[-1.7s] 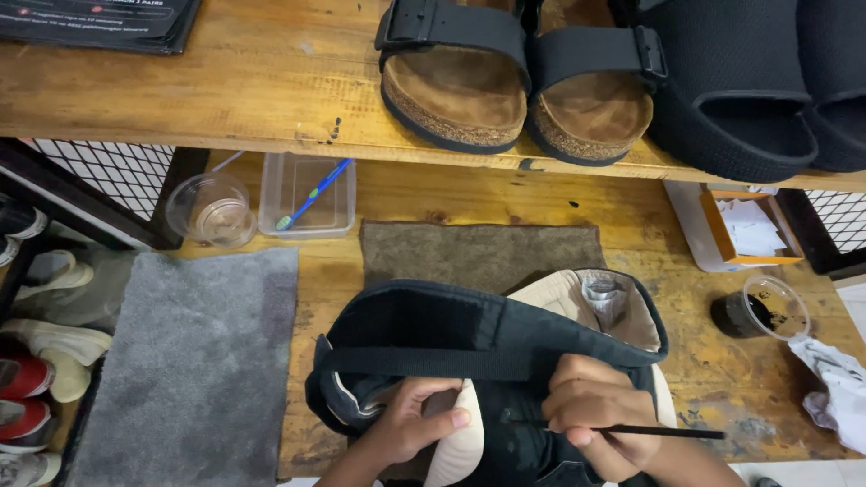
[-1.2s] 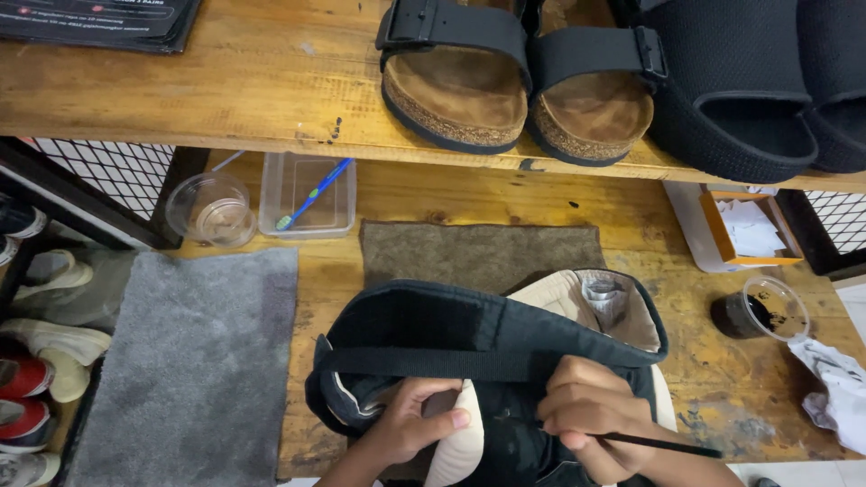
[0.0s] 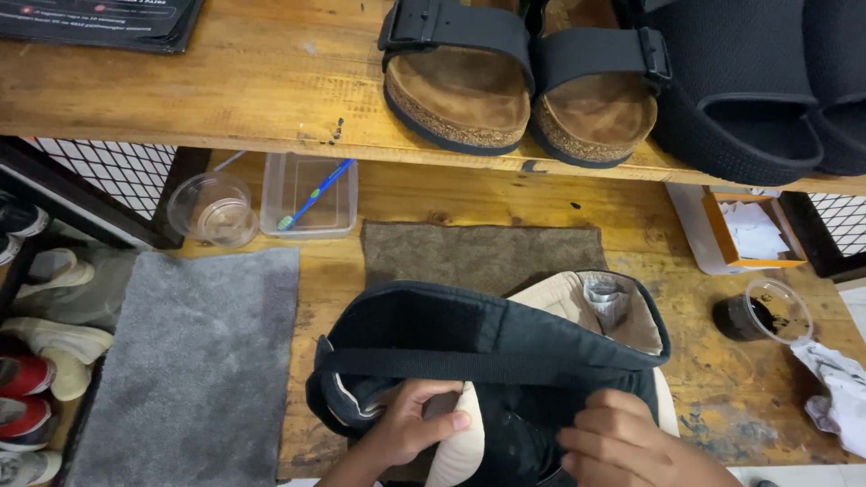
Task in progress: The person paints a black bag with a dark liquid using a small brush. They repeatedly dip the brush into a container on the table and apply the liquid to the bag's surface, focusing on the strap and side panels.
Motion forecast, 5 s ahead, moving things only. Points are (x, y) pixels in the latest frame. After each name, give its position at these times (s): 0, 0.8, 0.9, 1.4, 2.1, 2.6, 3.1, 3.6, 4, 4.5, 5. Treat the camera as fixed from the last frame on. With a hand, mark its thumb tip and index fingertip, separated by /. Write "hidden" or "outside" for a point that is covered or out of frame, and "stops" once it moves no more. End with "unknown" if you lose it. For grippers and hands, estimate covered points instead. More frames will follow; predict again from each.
black bag with cream panels: (495, 387) (494, 388) (494, 388) (495, 388) (494, 390) (495, 394) (496, 393) (495, 391) (492, 393) (513, 411) (515, 416)
small black paintbrush: hidden (539, 437) (533, 440) hidden hidden (605, 465) (610, 429) (614, 396) (617, 371) (594, 348) (583, 338)
left hand: (468, 414)/(471, 413) (467, 415)/(475, 406) (466, 415)/(474, 400) (467, 416)/(474, 405) (466, 417)/(473, 404) (467, 418)/(470, 424) (467, 417)/(473, 416) (466, 415)/(478, 399) (457, 407)/(461, 379) (451, 363)/(458, 361) (459, 380)/(467, 356)
right hand: (574, 479)/(566, 464) (570, 478)/(553, 466) (570, 478)/(545, 466) (580, 476)/(560, 466) (565, 462)/(545, 447) (572, 458)/(545, 437) (560, 480)/(545, 454) (570, 480)/(553, 463) (613, 419)/(598, 407) (547, 382)/(558, 344) (529, 352)/(551, 341)

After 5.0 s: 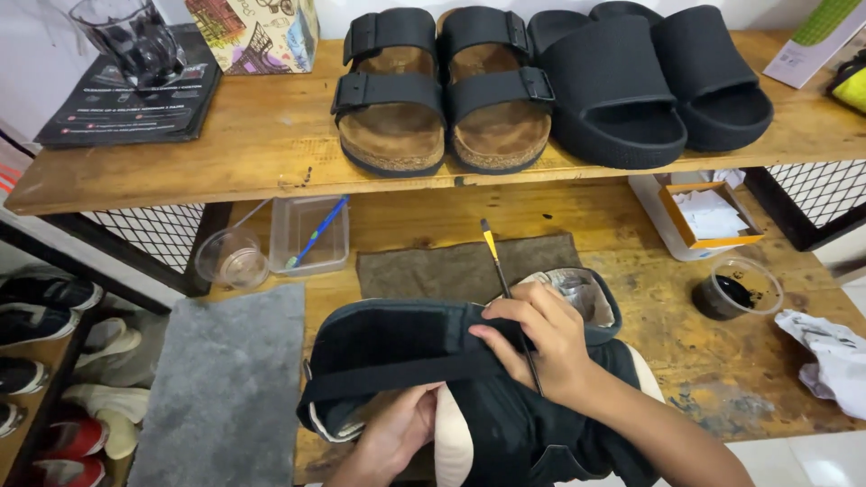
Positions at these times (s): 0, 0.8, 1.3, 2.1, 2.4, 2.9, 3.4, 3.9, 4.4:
black bag with cream panels: (484, 392) (485, 393) (488, 394) (485, 383) (475, 376) (481, 388) (492, 383) (503, 403) (520, 414)
small black paintbrush: (513, 307) (496, 277) (511, 291) (502, 289) (497, 276) (502, 281) (525, 274) (518, 272) (556, 284)
left hand: (444, 375)/(452, 355) (426, 376)/(452, 358) (423, 366)/(445, 359) (441, 392)/(441, 376) (426, 413)/(444, 384) (407, 454)/(437, 392) (399, 451)/(411, 425) outside/(468, 457) (496, 483)/(469, 452)
right hand: (473, 325)/(487, 312) (472, 292)/(481, 287) (478, 312)/(489, 303) (470, 301)/(483, 300) (466, 286)/(479, 287) (475, 298)/(486, 289) (497, 291)/(507, 278) (492, 287)/(503, 274) (527, 307)/(539, 296)

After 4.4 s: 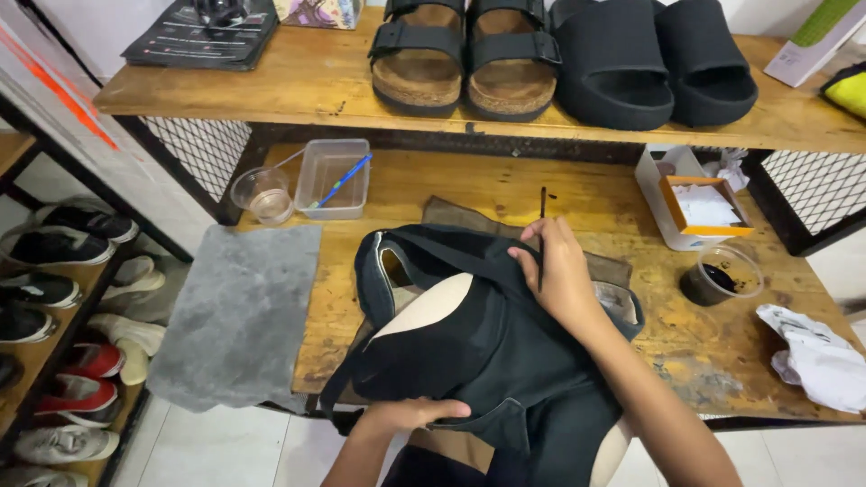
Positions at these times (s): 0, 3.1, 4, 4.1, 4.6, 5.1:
black bag with cream panels: (498, 345) hidden (477, 364) (479, 354) (474, 343) (489, 345)
small black paintbrush: (543, 230) (784, 269) (779, 293) (746, 292) (545, 285) (503, 275)
right hand: (515, 249)/(526, 239) (756, 258)/(763, 277) (827, 301)/(801, 306) (787, 300)/(760, 311) (562, 263)/(543, 282) (503, 269)/(499, 286)

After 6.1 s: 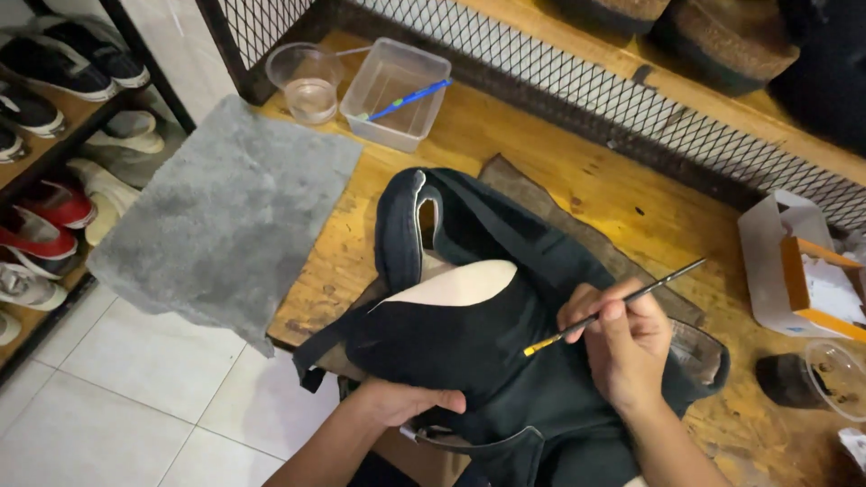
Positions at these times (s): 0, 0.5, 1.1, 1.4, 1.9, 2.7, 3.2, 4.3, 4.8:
small black paintbrush: (613, 307) (620, 308) (620, 314) (613, 318) (608, 322) (617, 339) (612, 365) (618, 410) (616, 409)
left hand: (462, 405)/(466, 350) (468, 387)/(444, 325) (463, 377)/(450, 317) (463, 378)/(454, 318) (462, 380)/(451, 318) (464, 383)/(456, 319) (464, 382)/(460, 321) (465, 387)/(468, 336) (463, 386)/(463, 327)
right hand: (613, 306)/(595, 314) (623, 304)/(602, 316) (616, 315)/(601, 328) (606, 321)/(592, 331) (595, 326)/(585, 333) (599, 344)/(589, 345) (593, 372)/(580, 363) (605, 411)/(602, 396) (602, 415)/(598, 394)

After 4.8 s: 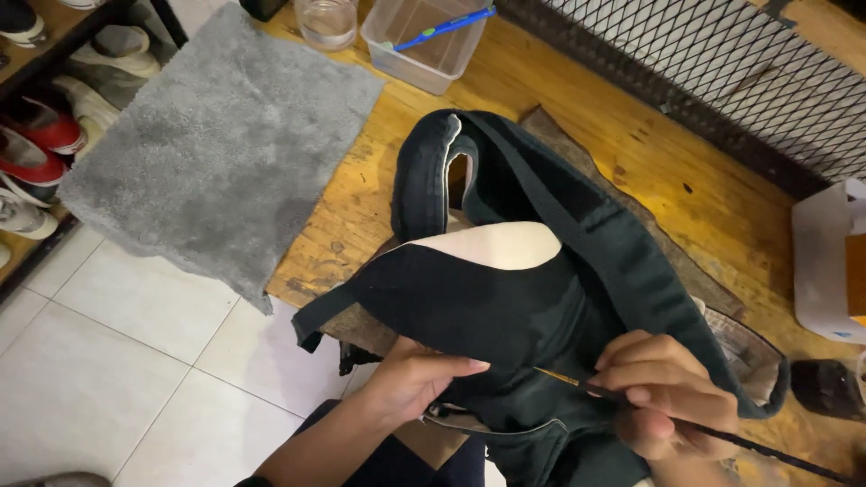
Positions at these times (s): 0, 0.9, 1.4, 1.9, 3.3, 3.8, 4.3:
small black paintbrush: (677, 422) (680, 430) (675, 430) (676, 425) (682, 448) (683, 457) (684, 444)
left hand: (481, 367)/(483, 301) (481, 376)/(479, 315) (480, 378)/(480, 314) (480, 374)/(481, 314) (471, 357)/(470, 295) stops
right hand: (662, 429)/(651, 399) (667, 439)/(651, 407) (653, 429)/(648, 409) (662, 426)/(653, 403) (649, 428)/(637, 410) (670, 459)/(644, 430) (668, 443)/(639, 414)

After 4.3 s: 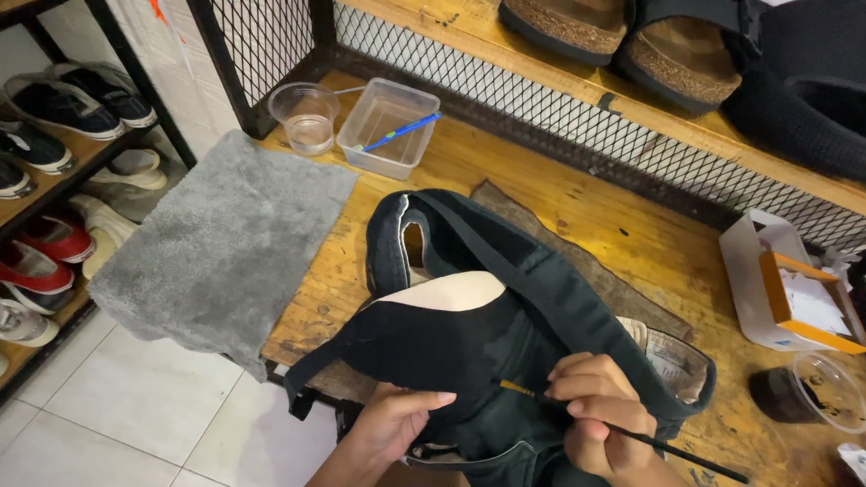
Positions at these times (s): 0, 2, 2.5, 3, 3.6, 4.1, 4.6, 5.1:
small black paintbrush: (613, 427) outside outside outside (638, 335) (613, 333) (629, 342) (628, 360)
right hand: (598, 426)/(580, 411) outside outside outside (632, 329)/(611, 349) (605, 331)/(580, 345) (618, 339)/(596, 347) (613, 356)/(593, 360)

